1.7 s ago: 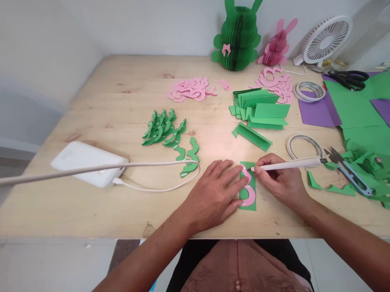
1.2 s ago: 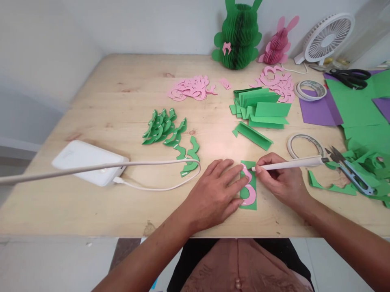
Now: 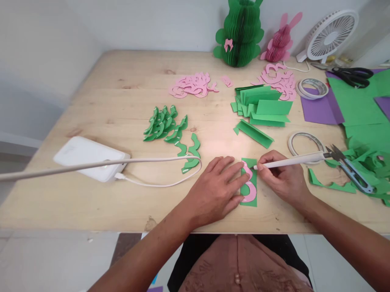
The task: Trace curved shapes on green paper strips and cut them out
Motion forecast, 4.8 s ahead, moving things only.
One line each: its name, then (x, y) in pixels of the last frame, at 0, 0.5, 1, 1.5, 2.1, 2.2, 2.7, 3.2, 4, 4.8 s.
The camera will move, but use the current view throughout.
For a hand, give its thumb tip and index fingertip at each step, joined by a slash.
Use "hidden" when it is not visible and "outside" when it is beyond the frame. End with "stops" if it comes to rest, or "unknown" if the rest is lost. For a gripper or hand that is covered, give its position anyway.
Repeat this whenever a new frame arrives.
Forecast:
white pen: (290, 161) (290, 161) (290, 161) (290, 161) (291, 161) (291, 161) (292, 161) (292, 162) (296, 171) (296, 172)
right hand: (258, 166)/(261, 170) (259, 166)/(262, 170) (259, 167)/(262, 170) (260, 168)/(262, 171) (261, 168)/(262, 172) (261, 168)/(262, 171) (262, 168)/(262, 172) (262, 168)/(262, 172) (263, 172)/(265, 176) (263, 172)/(265, 176)

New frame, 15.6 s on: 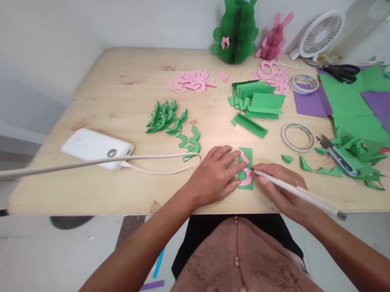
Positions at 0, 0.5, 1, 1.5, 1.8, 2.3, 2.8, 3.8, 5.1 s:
white pen: (297, 191) (281, 211) (278, 215) (277, 215) (277, 214) (274, 213) (274, 213) (297, 175) (289, 174)
right hand: (260, 178)/(252, 170) (257, 185)/(248, 178) (256, 187)/(246, 179) (256, 187)/(245, 179) (255, 188)/(247, 180) (254, 187)/(245, 179) (253, 188)/(245, 179) (261, 168)/(261, 169) (254, 168)/(255, 172)

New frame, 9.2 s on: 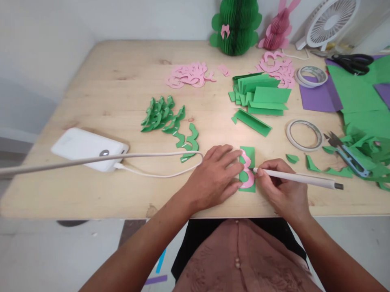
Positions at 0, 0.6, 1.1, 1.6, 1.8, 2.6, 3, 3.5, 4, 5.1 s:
white pen: (296, 178) (298, 179) (302, 178) (289, 209) (286, 212) (284, 215) (284, 216) (292, 207) (301, 171) (295, 170)
right hand: (257, 171)/(259, 174) (258, 171)/(261, 175) (261, 170)/(263, 172) (260, 183)/(252, 174) (259, 184)/(251, 175) (259, 184)/(251, 176) (259, 185)/(249, 176) (262, 184)/(252, 175) (263, 166)/(262, 168) (259, 167)/(259, 172)

